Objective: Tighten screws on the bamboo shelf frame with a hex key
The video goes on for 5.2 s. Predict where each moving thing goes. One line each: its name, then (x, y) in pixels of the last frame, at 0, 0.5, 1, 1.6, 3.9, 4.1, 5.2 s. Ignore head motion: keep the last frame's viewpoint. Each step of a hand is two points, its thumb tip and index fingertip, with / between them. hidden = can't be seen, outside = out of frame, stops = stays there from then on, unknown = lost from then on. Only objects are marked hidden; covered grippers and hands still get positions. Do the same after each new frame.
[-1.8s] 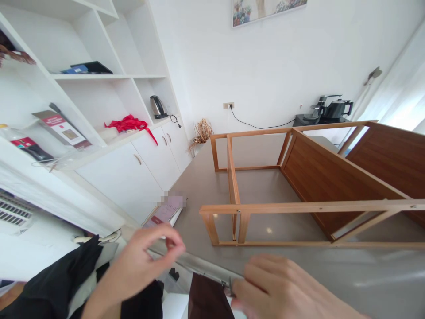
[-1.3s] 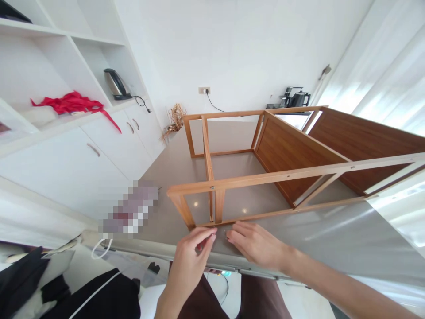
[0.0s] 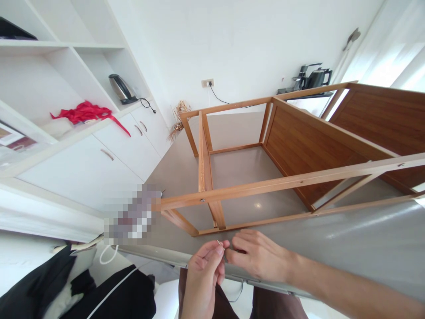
left hand: (221, 244)/(221, 245) (221, 241)/(214, 233) (221, 241)/(216, 236) (223, 240)/(217, 244) (212, 231)/(215, 226) stops
right hand: (232, 254)/(236, 261) (232, 249)/(235, 255) (231, 254)/(230, 253) (233, 251)/(220, 242) unknown

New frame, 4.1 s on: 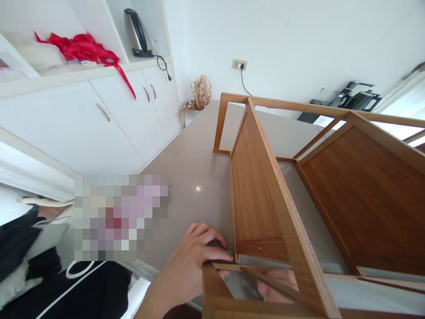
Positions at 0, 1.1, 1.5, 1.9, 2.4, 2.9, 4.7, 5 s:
left hand: (233, 272)/(237, 264) (232, 269)/(237, 266) (232, 269)/(237, 263) (229, 267)/(235, 266) (230, 272)/(238, 268) (224, 267)/(228, 260) (221, 274)/(236, 243) (225, 274)/(233, 247)

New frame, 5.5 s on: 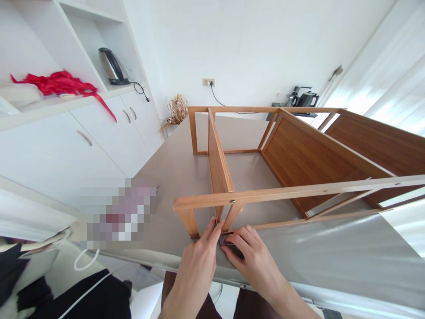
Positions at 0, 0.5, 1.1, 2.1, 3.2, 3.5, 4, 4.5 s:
left hand: (207, 242)/(221, 222) (208, 238)/(223, 223) (211, 237)/(222, 225) (212, 236)/(221, 228) (212, 237)/(220, 228) (210, 237)/(220, 227) (194, 255)/(185, 241) (207, 248)/(207, 214)

